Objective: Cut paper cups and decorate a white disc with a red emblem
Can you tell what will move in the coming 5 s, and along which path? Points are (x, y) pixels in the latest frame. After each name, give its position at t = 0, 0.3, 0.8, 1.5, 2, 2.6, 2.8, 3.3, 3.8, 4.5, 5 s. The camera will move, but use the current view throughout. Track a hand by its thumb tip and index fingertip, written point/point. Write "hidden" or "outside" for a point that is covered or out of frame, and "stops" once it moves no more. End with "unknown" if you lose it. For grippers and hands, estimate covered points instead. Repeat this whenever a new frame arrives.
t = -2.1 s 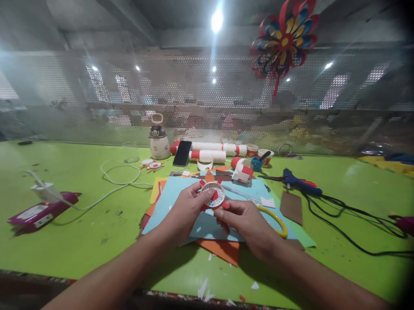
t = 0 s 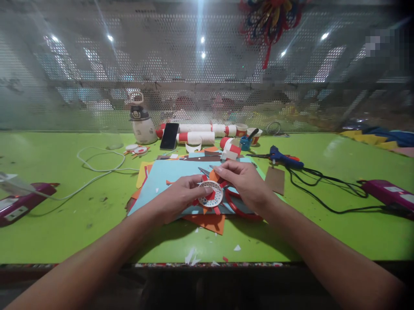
white paper-cup disc with red emblem and red and orange tabs: (210, 194) (209, 192) (199, 177) (197, 175) (197, 175) (197, 176) (198, 177) (206, 185) (202, 182) (202, 185) (205, 176)
left hand: (220, 189)/(220, 190) (219, 187)/(221, 186) (204, 173)/(204, 176) (201, 173)/(203, 174) (201, 175)/(203, 174) (201, 176)/(201, 175) (203, 173)/(202, 171) (211, 185)/(209, 183) (208, 178)/(208, 179) (200, 174)/(197, 177) (193, 164)/(202, 173)
right hand: (214, 168)/(216, 179) (214, 166)/(214, 176) (212, 167)/(216, 179) (204, 181)/(209, 189) (205, 181)/(210, 190) (206, 186)/(209, 190) (215, 170)/(211, 179) (210, 171)/(214, 185) (208, 174)/(211, 184) (206, 179)/(208, 185) (212, 170)/(211, 176)

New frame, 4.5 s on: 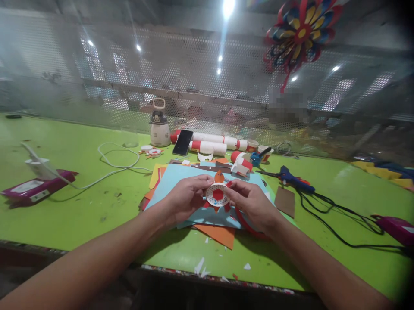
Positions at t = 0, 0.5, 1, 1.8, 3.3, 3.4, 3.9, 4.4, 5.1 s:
white paper-cup disc with red emblem and red and orange tabs: (218, 195) (222, 187) (227, 182) (230, 183) (219, 189) (219, 191) (227, 203) stops
left hand: (218, 184)/(215, 187) (212, 173)/(219, 183) (228, 192)/(223, 178) (226, 193)/(224, 176) (220, 182)/(215, 182) (222, 181)/(216, 182) (230, 196)/(222, 188) stops
right hand: (223, 189)/(223, 195) (229, 181)/(227, 187) (231, 177)/(227, 185) (239, 177)/(233, 188) (223, 184)/(222, 192) (224, 183)/(223, 192) (228, 181)/(229, 187) (235, 175)/(231, 181) (229, 186)/(230, 190)

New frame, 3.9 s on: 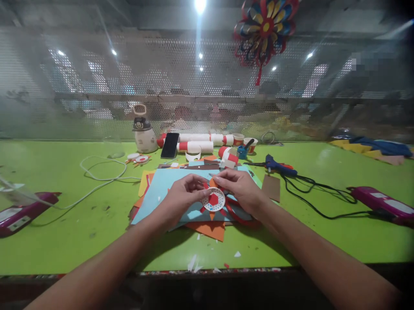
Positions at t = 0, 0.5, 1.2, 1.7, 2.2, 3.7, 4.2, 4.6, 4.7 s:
white paper-cup disc with red emblem and red and orange tabs: (213, 199) (213, 200) (212, 201) (213, 200) (199, 183) hidden (146, 146) (158, 151) (162, 153)
left hand: (214, 192)/(208, 185) (214, 192)/(207, 183) (215, 193)/(209, 184) (213, 192)/(207, 185) (197, 175)/(194, 175) unknown
right hand: (212, 178)/(214, 183) (218, 171)/(216, 178) (215, 182)/(216, 186) (215, 181)/(215, 184) (223, 167)/(222, 171) (211, 192)/(210, 201) stops

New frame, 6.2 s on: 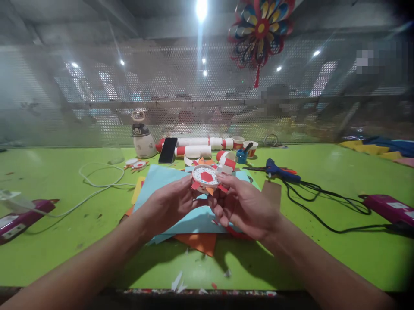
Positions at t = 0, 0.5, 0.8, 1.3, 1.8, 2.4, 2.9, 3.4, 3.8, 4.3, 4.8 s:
white paper-cup disc with red emblem and red and orange tabs: (206, 177) (199, 179) (203, 188) (202, 191) (201, 191) (201, 190) (200, 188) (194, 189) (194, 194) (188, 205) (185, 206)
left hand: (193, 177)/(210, 178) (189, 178)/(204, 176) (193, 184)/(204, 186) (195, 186)/(203, 190) (194, 187)/(203, 188) (194, 187)/(201, 190) (193, 185)/(206, 191) (183, 192)/(197, 179) (179, 195)/(188, 180) (168, 201)/(189, 181) (167, 204)/(200, 179)
right hand: (217, 176)/(208, 188) (215, 172)/(218, 195) (213, 188)/(209, 190) (210, 193)/(211, 200) (209, 192)/(209, 201) (210, 192)/(209, 201) (210, 197)/(207, 204) (218, 197)/(210, 197) (213, 187)/(211, 193) (202, 200)/(204, 195) (204, 213)/(196, 206)

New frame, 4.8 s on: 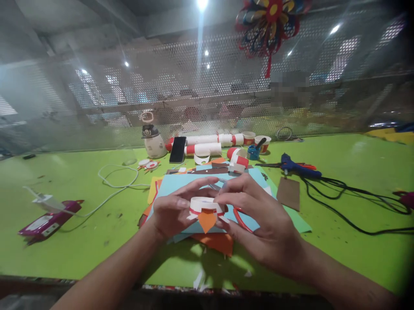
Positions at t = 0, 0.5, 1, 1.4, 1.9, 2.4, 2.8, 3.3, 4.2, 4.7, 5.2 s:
white paper-cup disc with red emblem and red and orange tabs: (204, 209) (203, 210) (208, 201) (212, 210) (216, 212) (215, 213) (210, 210) (212, 213) (216, 203) (216, 202) (217, 208)
left hand: (187, 208)/(216, 181) (191, 206)/(217, 185) (199, 206)/(217, 188) (202, 217)/(223, 192) (208, 224)/(224, 193) (207, 230)/(223, 194) (200, 217)/(222, 192) (203, 215)/(223, 194) (214, 216)/(223, 187) (214, 214)/(223, 186) (212, 223)/(225, 191)
right hand: (224, 217)/(216, 210) (222, 216)/(213, 208) (233, 203)/(224, 203) (237, 208)/(224, 202) (239, 211)/(227, 203) (235, 207)/(225, 202) (233, 205)/(224, 202) (237, 211)/(222, 208) (222, 222)/(216, 229) (221, 223)/(213, 226) (221, 229)/(208, 227)

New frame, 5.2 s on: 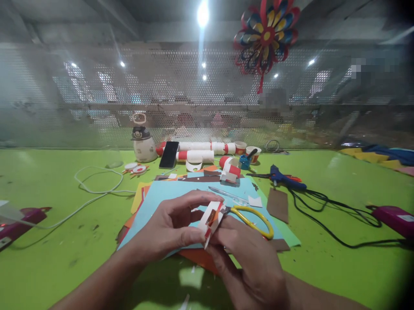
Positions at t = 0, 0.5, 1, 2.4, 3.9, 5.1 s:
white paper-cup disc with red emblem and red and orange tabs: (212, 222) (208, 221) (202, 225) (210, 213) (196, 200) (202, 204)
left hand: (207, 241)/(220, 203) (203, 238)/(216, 199) (188, 214)/(207, 203) (202, 200)/(210, 202) (188, 188)/(202, 191) (196, 188)/(206, 199)
right hand: (215, 246)/(201, 245) (218, 245)/(208, 243) (226, 208)/(220, 207) (222, 186)/(223, 194) (196, 223)/(205, 245) (210, 199)/(209, 206)

